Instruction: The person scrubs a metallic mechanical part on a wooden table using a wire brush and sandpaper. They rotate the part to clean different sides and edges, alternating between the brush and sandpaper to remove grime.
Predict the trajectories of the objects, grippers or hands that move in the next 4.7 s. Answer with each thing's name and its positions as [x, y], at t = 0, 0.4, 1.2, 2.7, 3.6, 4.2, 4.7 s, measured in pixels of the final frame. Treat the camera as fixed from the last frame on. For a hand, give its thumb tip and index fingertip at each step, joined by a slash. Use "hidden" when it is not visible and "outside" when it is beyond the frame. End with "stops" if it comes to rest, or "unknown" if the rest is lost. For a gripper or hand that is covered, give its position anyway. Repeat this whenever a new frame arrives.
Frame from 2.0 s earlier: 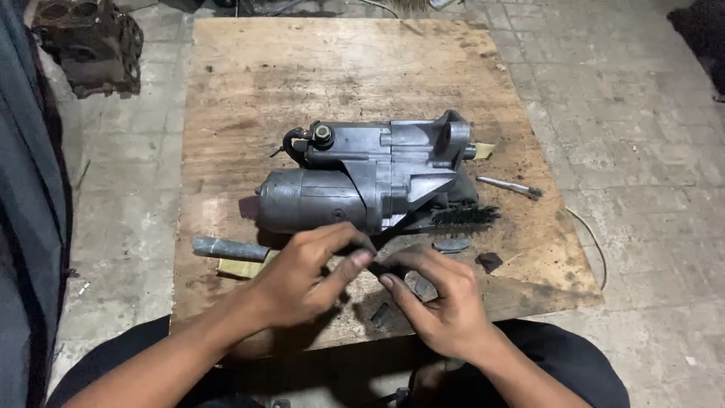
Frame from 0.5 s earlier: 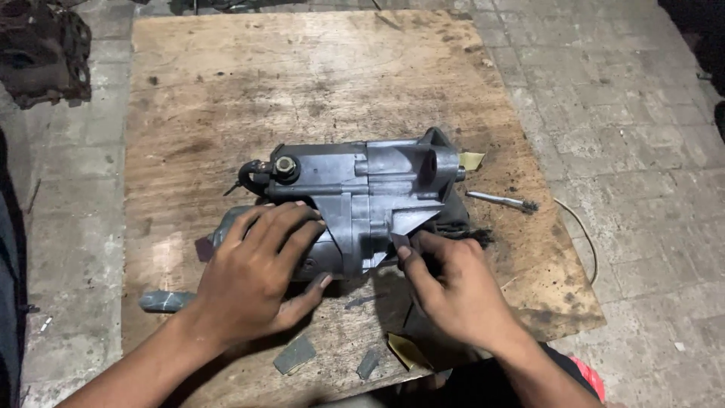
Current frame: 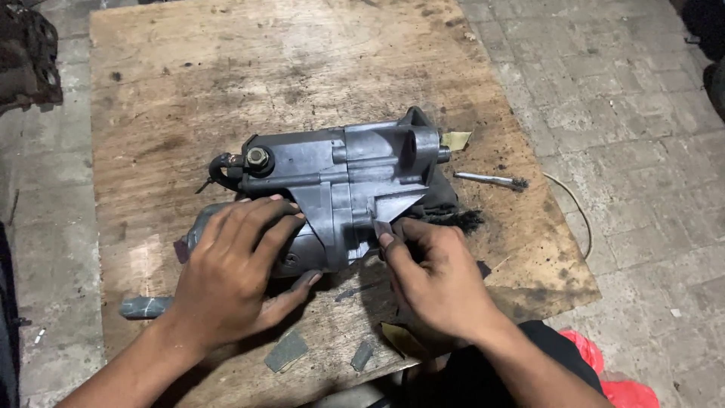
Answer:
small dark folded sandpaper piece: [383, 229] [386, 219] [386, 219] [385, 217] [399, 228] [387, 208] [386, 213]
right hand: [384, 242]/[386, 271] [394, 234]/[404, 248] [396, 226]/[395, 232] [395, 228]/[391, 238] [403, 233]/[402, 239] [420, 223]/[395, 200] [441, 223]/[395, 213]

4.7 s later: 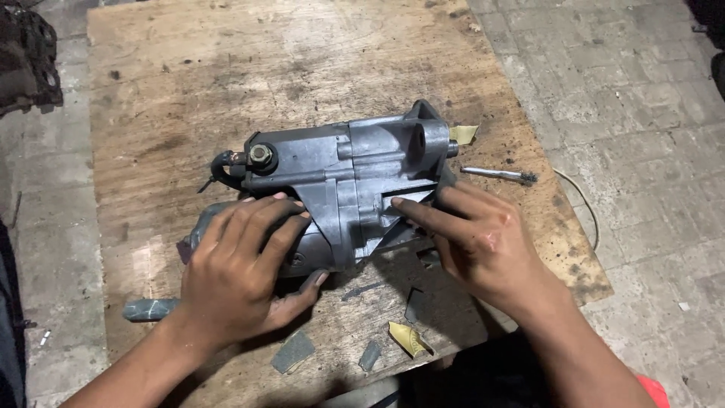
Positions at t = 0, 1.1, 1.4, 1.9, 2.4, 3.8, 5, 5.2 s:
small dark folded sandpaper piece: [391, 209] [391, 199] [390, 204] [397, 213] hidden hidden [410, 195] [398, 197]
right hand: [448, 218]/[401, 208] [441, 203]/[398, 192] [443, 212]/[396, 201] [442, 221]/[403, 209] [441, 236]/[414, 215] [433, 244]/[409, 222] [450, 209]/[430, 189] [423, 205]/[418, 190]

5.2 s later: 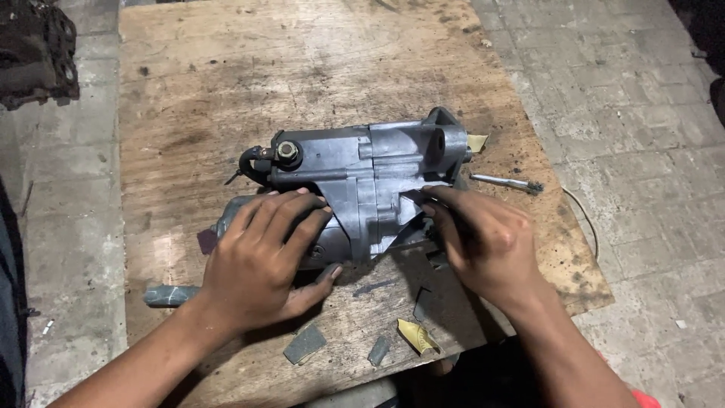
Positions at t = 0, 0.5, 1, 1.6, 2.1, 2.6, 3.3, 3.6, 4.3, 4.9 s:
right hand: [437, 206]/[433, 191] [447, 210]/[438, 193] [430, 210]/[426, 192] [443, 208]/[437, 190] [430, 206]/[426, 195] [430, 212]/[435, 195] [431, 216]/[427, 200] [431, 218]/[420, 203] [448, 217]/[426, 196] [443, 214]/[424, 194]

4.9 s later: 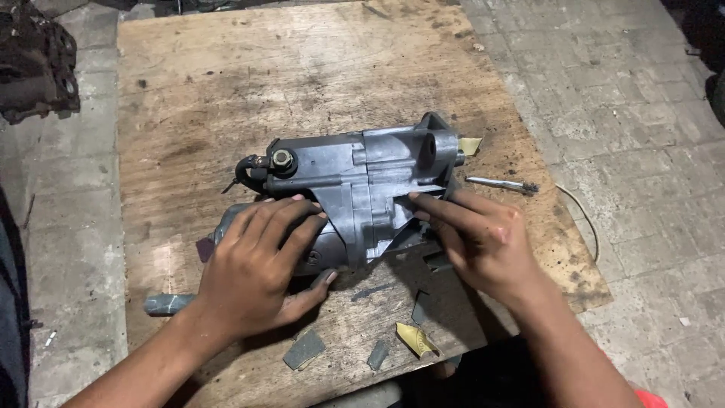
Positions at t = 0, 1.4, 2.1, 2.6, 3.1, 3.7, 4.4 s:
left hand: [333, 278]/[323, 217] [332, 277]/[321, 218] [306, 268]/[289, 267] [297, 257]/[287, 223] [298, 251]/[287, 229] [298, 253]/[288, 220] [298, 256]/[288, 220]
right hand: [438, 217]/[419, 197] [418, 269]/[407, 251] [440, 233]/[433, 213] [420, 240]/[419, 225] [419, 254]/[416, 239] [465, 251]/[419, 216] [449, 239]/[418, 216]

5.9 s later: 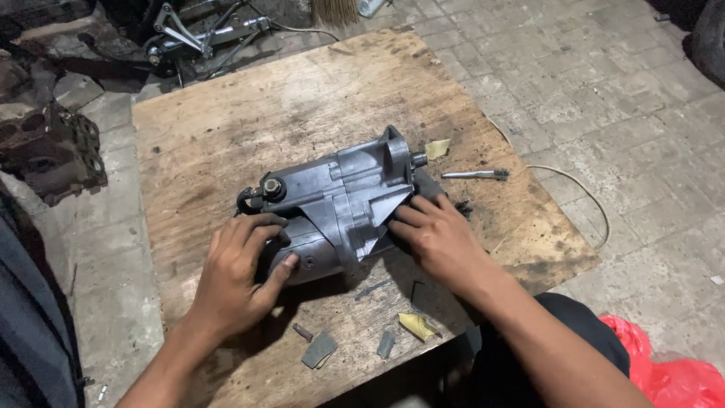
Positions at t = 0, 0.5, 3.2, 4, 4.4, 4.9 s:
flat metal strip with a hole: hidden hidden [420, 287] [353, 240] [349, 256] [333, 287]
left hand: [294, 261]/[283, 233] [293, 261]/[280, 233] [486, 389]/[483, 399] [300, 357]/[302, 329] [292, 278]/[294, 262] [299, 292]/[300, 260]
right hand: [421, 235]/[391, 224] [426, 236]/[394, 218] [440, 290]/[434, 275] [364, 252]/[353, 230] [351, 250]/[357, 241] [340, 286]/[345, 274]

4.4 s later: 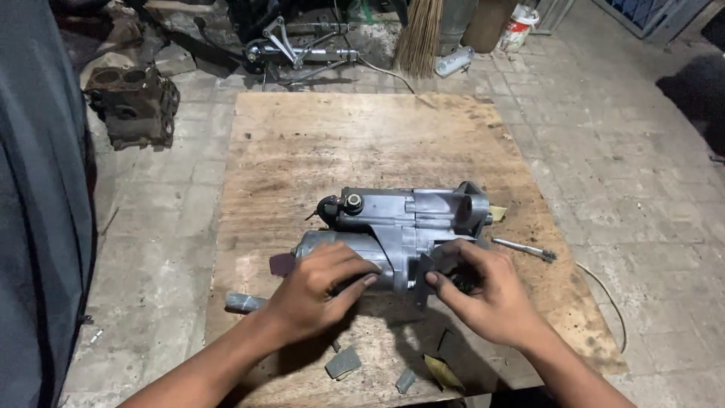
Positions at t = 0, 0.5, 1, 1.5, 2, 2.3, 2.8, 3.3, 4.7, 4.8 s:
flat metal strip with a hole: [424, 280] [405, 301] [379, 314] [367, 264] [362, 262] [359, 260] [359, 272] [367, 278] [384, 283] [383, 283]
left hand: [373, 283]/[380, 270] [382, 295]/[387, 270] [369, 325]/[366, 320] [360, 268]/[356, 263] [361, 250]/[361, 225] [378, 253]/[375, 237] [381, 263]/[379, 242] [386, 273]/[383, 246] [390, 283]/[383, 261] [384, 285]/[366, 249]
right hand: [429, 275]/[432, 269] [413, 302]/[417, 293] [393, 325]/[391, 312] [444, 273]/[446, 254] [435, 284]/[437, 263] [433, 284]/[436, 265] [432, 285]/[435, 268] [434, 285]/[435, 267] [458, 287]/[458, 263] [457, 287]/[453, 267]

